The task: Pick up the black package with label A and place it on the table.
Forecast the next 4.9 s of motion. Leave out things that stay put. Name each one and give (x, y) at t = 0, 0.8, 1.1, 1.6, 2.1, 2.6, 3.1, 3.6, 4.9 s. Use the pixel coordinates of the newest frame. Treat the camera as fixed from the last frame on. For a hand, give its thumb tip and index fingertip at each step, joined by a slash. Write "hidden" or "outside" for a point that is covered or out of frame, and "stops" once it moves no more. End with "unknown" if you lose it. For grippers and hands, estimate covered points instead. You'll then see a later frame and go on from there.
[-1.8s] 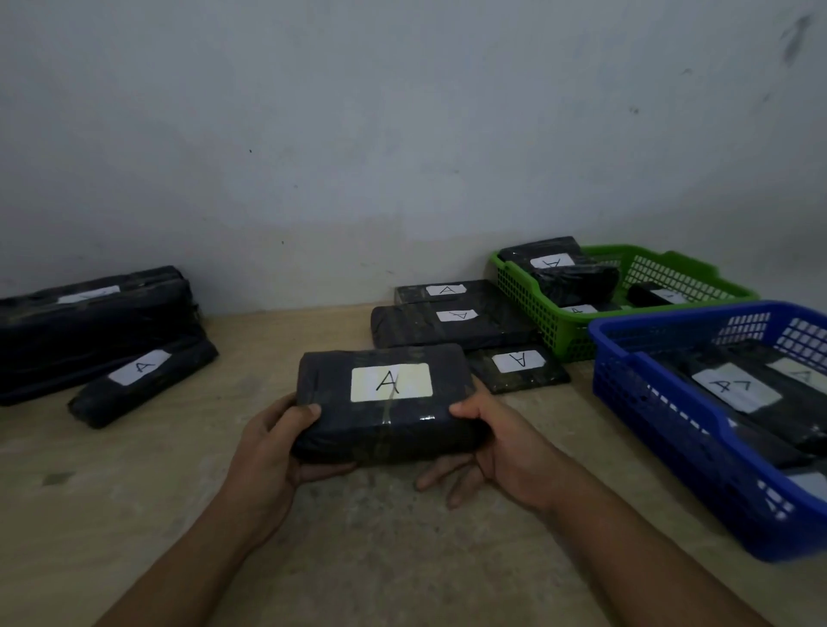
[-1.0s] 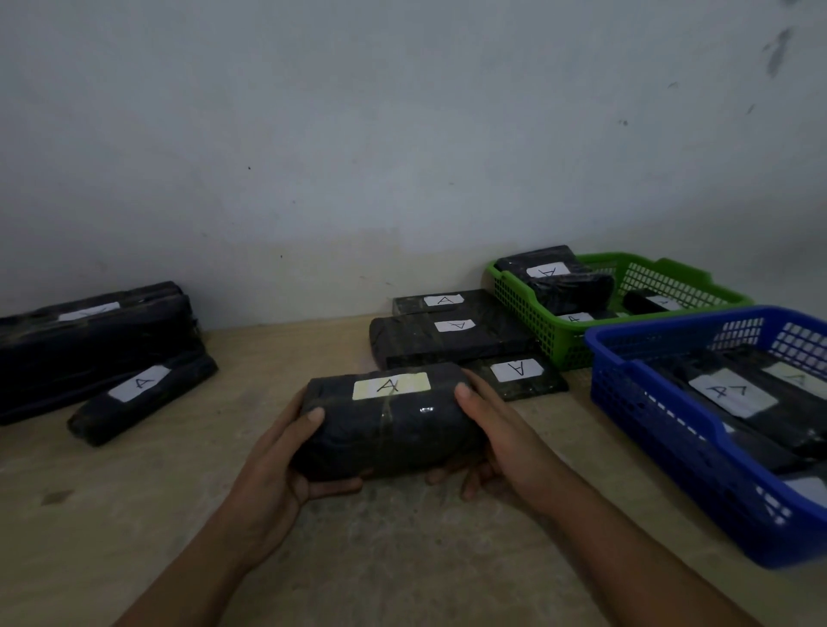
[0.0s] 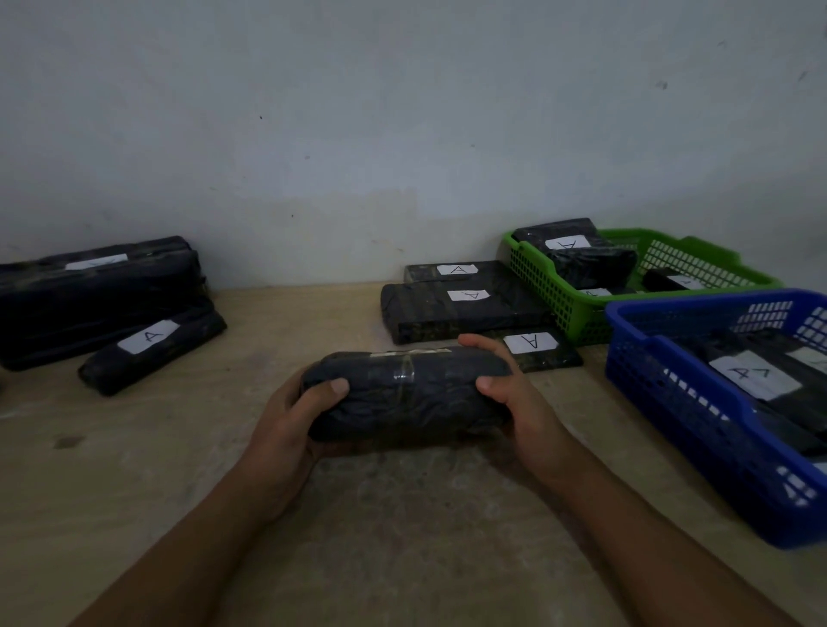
thick black package with pale yellow A label: (406, 394) (399, 366) (406, 366) (387, 362) (422, 366) (412, 365) (406, 409) (397, 398) (403, 375)
left hand: (357, 392)/(359, 364) (337, 386)/(358, 367) (337, 375)/(366, 359) (336, 377)/(339, 348) (366, 399)/(368, 375) (337, 362)/(362, 368) (326, 380)/(354, 387) (318, 376)/(348, 379) (366, 404)/(333, 332)
right hand: (473, 389)/(452, 346) (468, 381)/(472, 319) (475, 380)/(464, 333) (439, 396)/(445, 338) (479, 343)/(462, 340) (483, 379)/(463, 374) (467, 358)/(437, 371) (484, 334)/(436, 354) (413, 429)/(434, 334)

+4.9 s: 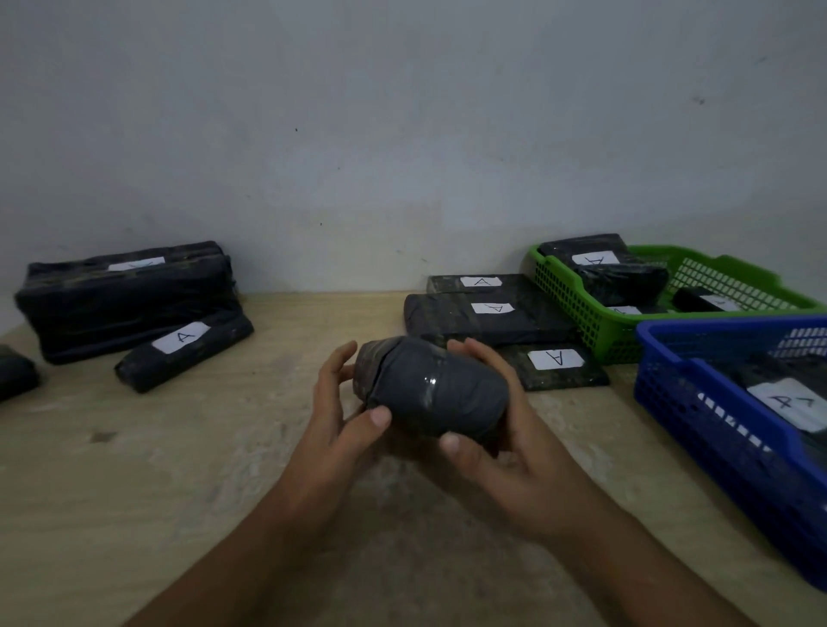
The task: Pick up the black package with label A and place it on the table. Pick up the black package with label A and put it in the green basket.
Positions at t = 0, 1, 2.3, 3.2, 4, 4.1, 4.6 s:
thick black package with pale yellow A label: (430, 388) (390, 378) (436, 381) (434, 408) (455, 368) (458, 369) (460, 354)
left hand: (394, 416)/(361, 341) (329, 359)/(370, 348) (386, 397)/(359, 365) (364, 383)/(387, 378) (382, 368)/(386, 350) (388, 375)/(390, 352) (370, 386)/(361, 351)
right hand: (439, 444)/(462, 348) (476, 380)/(474, 333) (477, 400)/(499, 363) (473, 384)/(480, 372) (505, 383)/(526, 378) (506, 387)/(527, 380) (506, 372)/(538, 349)

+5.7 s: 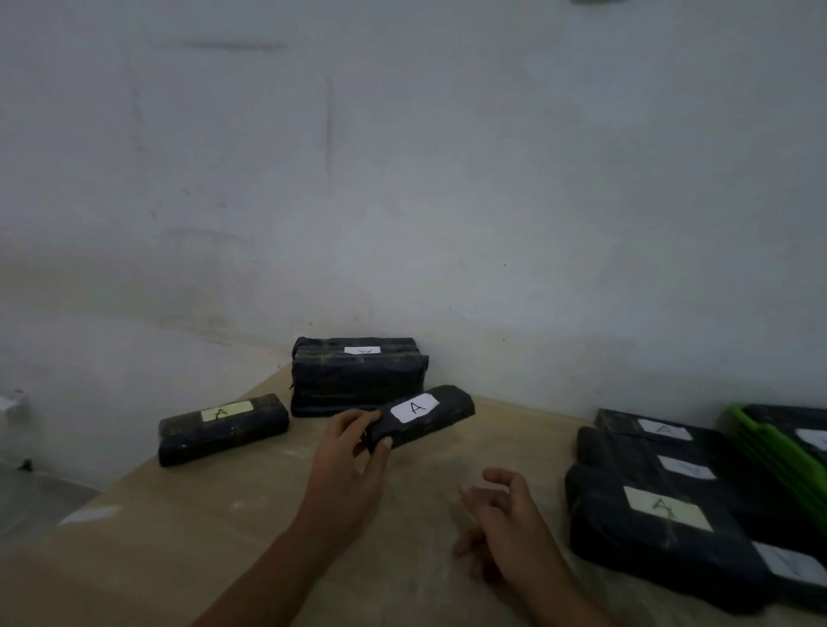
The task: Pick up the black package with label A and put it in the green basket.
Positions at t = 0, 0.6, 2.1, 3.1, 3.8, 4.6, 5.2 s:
slim black package with white A label: (416, 416) (676, 572) (655, 579) (655, 593) (647, 584) (660, 600) (644, 607)
left hand: (385, 439)/(377, 408) (611, 564)/(605, 505) (591, 566)/(611, 537) (606, 584)/(620, 558) (594, 582)/(615, 552) (635, 578)/(628, 552) (584, 536)/(623, 565)
right hand: (464, 493)/(480, 479) (771, 581)/(742, 576) (743, 595)/(700, 585) (710, 614)/(711, 598) (726, 570)/(694, 577) (714, 600)/(719, 605) (719, 598)/(710, 616)

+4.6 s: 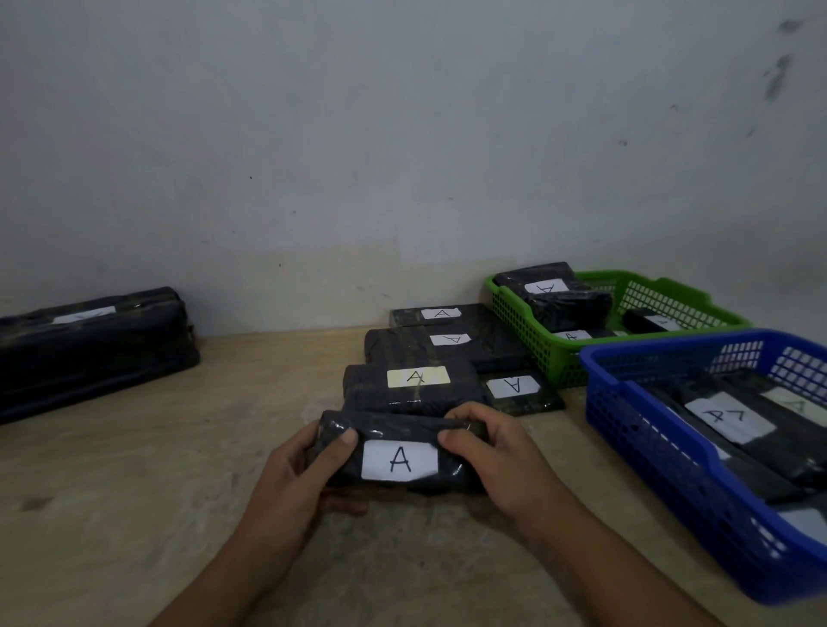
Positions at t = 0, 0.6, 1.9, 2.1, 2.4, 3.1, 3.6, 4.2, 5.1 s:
slim black package with white A label: (401, 454) (390, 465) (561, 360) (628, 364) (664, 334) (697, 283) (671, 281) (687, 283) (668, 228)
left hand: (362, 446)/(366, 426) (329, 427)/(360, 439) (513, 332)/(492, 322) (624, 328)/(579, 300) (612, 307)/(607, 294) (716, 308)/(693, 255) (622, 309)/(652, 250) (644, 256)/(647, 218) (654, 270)/(651, 192)
right hand: (435, 436)/(435, 438) (439, 432)/(429, 450) (612, 405)/(579, 395) (708, 378)/(635, 392) (740, 349)/(691, 360) (728, 296)/(677, 271) (682, 292)/(665, 255) (682, 271)/(659, 242) (696, 258)/(647, 215)

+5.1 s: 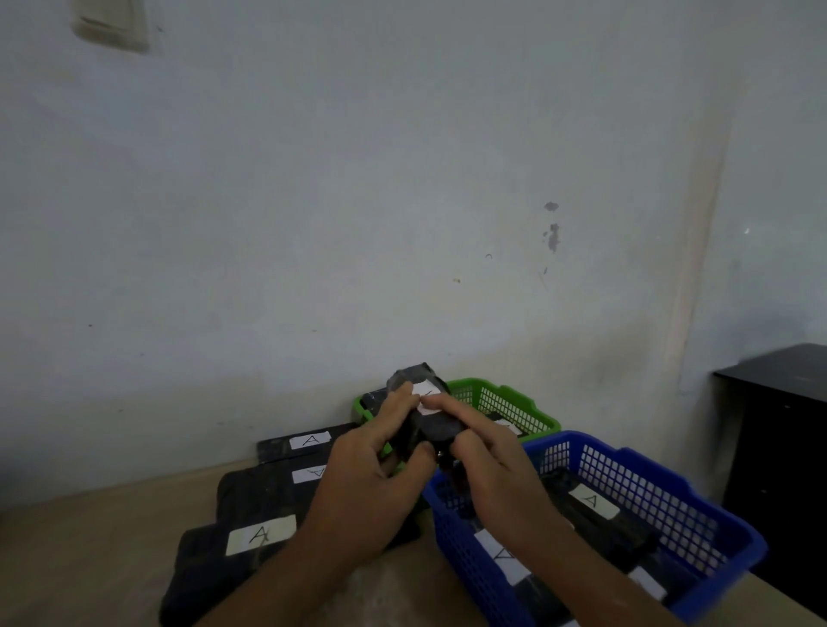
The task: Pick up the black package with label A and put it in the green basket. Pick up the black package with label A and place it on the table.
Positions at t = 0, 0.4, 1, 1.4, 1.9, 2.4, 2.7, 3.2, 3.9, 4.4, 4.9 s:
slim black package with white A label: (426, 407) (429, 396) (468, 391) (497, 396) (481, 419) (478, 431) stops
left hand: (423, 439)/(417, 376) (403, 407)/(415, 376) (447, 415)/(453, 401) (432, 442)/(433, 434) (438, 448)/(432, 450) (438, 448)/(431, 451) (438, 445)/(433, 451) (393, 429)/(391, 433) outside outside outside
right hand: (444, 433)/(413, 396) (452, 426)/(424, 387) (467, 433)/(486, 403) (508, 413)/(513, 399) (486, 429)/(490, 423) (480, 443)/(490, 436) (485, 452)/(494, 431) (454, 414)/(477, 419) outside outside outside

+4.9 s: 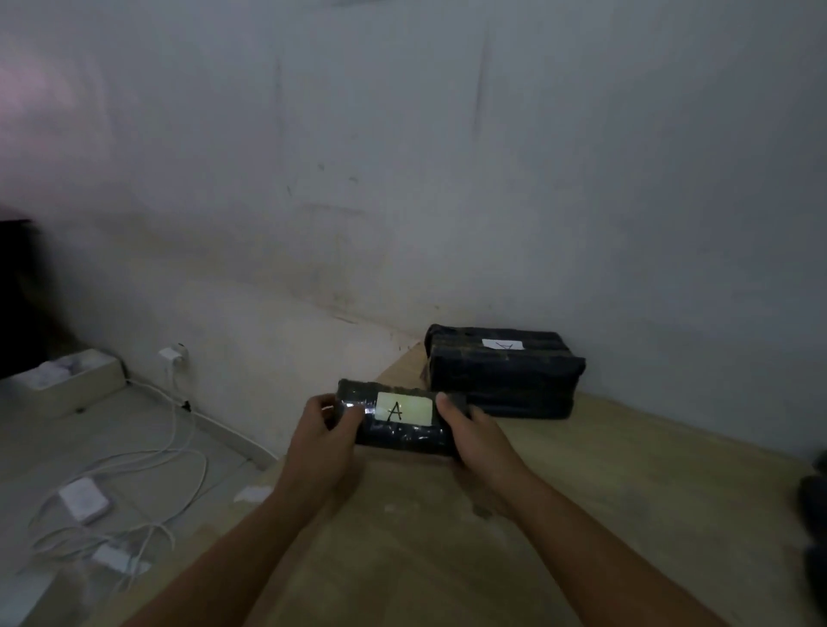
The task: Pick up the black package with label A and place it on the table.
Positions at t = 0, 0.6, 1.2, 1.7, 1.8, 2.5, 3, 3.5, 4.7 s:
narrow taped black package with yellow A label: (402, 419) outside outside outside outside outside outside outside outside
left hand: (358, 408)/(349, 397) outside outside outside outside outside outside outside outside
right hand: (439, 396)/(439, 409) outside outside outside outside outside outside outside outside

